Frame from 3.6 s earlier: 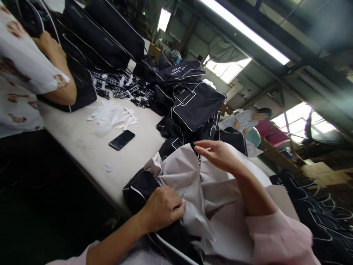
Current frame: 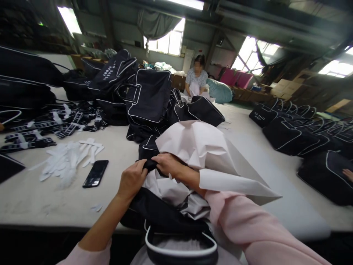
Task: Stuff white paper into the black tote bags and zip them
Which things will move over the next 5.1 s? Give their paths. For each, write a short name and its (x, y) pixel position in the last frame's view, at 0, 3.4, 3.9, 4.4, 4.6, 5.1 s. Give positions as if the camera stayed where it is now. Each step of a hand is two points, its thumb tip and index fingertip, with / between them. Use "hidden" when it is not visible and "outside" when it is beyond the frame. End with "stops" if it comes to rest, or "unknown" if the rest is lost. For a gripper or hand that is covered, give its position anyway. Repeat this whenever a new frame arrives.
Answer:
black tote bag with white piping: (165, 210) hidden (208, 192) (214, 198) (211, 201) (201, 198)
crumpled white stuffing paper: (196, 166) hidden (211, 187) (218, 193) (212, 197) (205, 190)

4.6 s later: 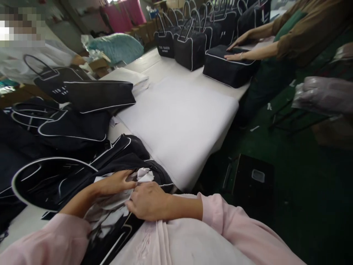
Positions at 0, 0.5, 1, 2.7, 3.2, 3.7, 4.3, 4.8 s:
black tote bag with white piping: (119, 206) (112, 211) (103, 227) (100, 221) (98, 222) (81, 233) (95, 230) (100, 224)
crumpled white stuffing paper: (119, 200) (115, 197) (118, 197) (113, 199) (104, 199) (80, 219) (94, 213) (115, 206)
left hand: (138, 182)/(141, 174) (134, 175)/(140, 169) (137, 174)/(141, 171) (128, 185)/(134, 179) (110, 168)/(114, 162) (86, 173)/(90, 167) (71, 186)/(88, 173) (91, 206)/(100, 209)
right hand: (126, 210)/(137, 204) (127, 202)/(135, 198) (128, 226)/(141, 208) (135, 189)/(145, 193) (116, 198)/(122, 195) (94, 197)/(95, 194) (125, 183)/(125, 183) (121, 157)/(121, 164)

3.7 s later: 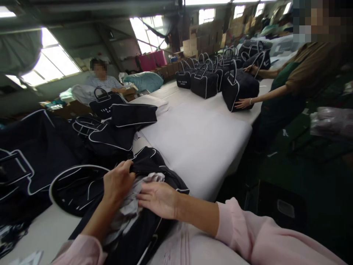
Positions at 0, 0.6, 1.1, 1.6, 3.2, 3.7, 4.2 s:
black tote bag with white piping: (127, 217) (131, 222) (134, 219) (134, 222) (146, 195) (150, 193) (148, 198)
crumpled white stuffing paper: (131, 202) (134, 205) (143, 206) (142, 214) (147, 182) (155, 179) (159, 192)
left hand: (131, 169)/(133, 165) (119, 178)/(128, 171) (132, 198)/(136, 203) (121, 216)/(127, 201) (158, 171)/(160, 170) (168, 176)/(167, 179) (186, 188)/(179, 187)
right hand: (141, 187)/(142, 184) (158, 183)/(158, 183) (152, 162)/(151, 168) (155, 178)/(156, 177) (187, 179)/(184, 176) (187, 177)/(183, 174) (185, 177)/(181, 174)

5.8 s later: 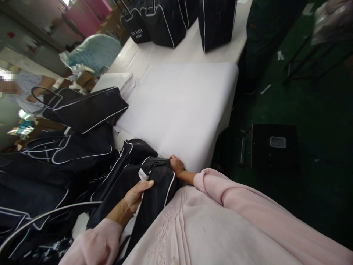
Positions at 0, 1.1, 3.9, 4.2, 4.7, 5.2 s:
black tote bag with white piping: (135, 206) (87, 264) (133, 236) (122, 235) (115, 243) (108, 252)
crumpled white stuffing paper: (130, 217) (82, 246) hidden (114, 235) (113, 237) (100, 252)
left hand: (153, 188)/(161, 178) (82, 264)/(99, 241) unknown
right hand: (171, 159)/(168, 159) (168, 154)/(168, 152) (145, 173)/(147, 177) (156, 172)/(156, 167) (155, 170)/(152, 168) (156, 169)/(158, 170)

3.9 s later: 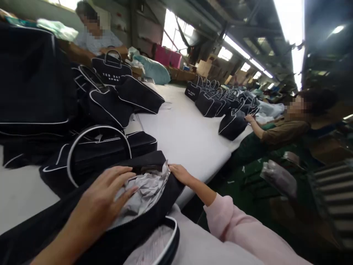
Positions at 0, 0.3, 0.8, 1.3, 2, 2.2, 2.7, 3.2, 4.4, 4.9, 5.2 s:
black tote bag with white piping: (110, 217) (133, 199) (135, 200) (122, 203) (93, 232) (101, 230) (115, 209) (113, 209) hidden (80, 194) (67, 207)
crumpled white stuffing paper: hidden (147, 190) (150, 190) (133, 194) (61, 242) (79, 232) (83, 211) (109, 195) hidden hidden hidden
right hand: (170, 168)/(165, 173) (176, 174)/(173, 170) (176, 172)/(171, 169) (179, 172)/(176, 174) (148, 187)/(148, 194) (154, 178)/(155, 183) (158, 168)/(157, 174) (154, 167)/(157, 173) unknown

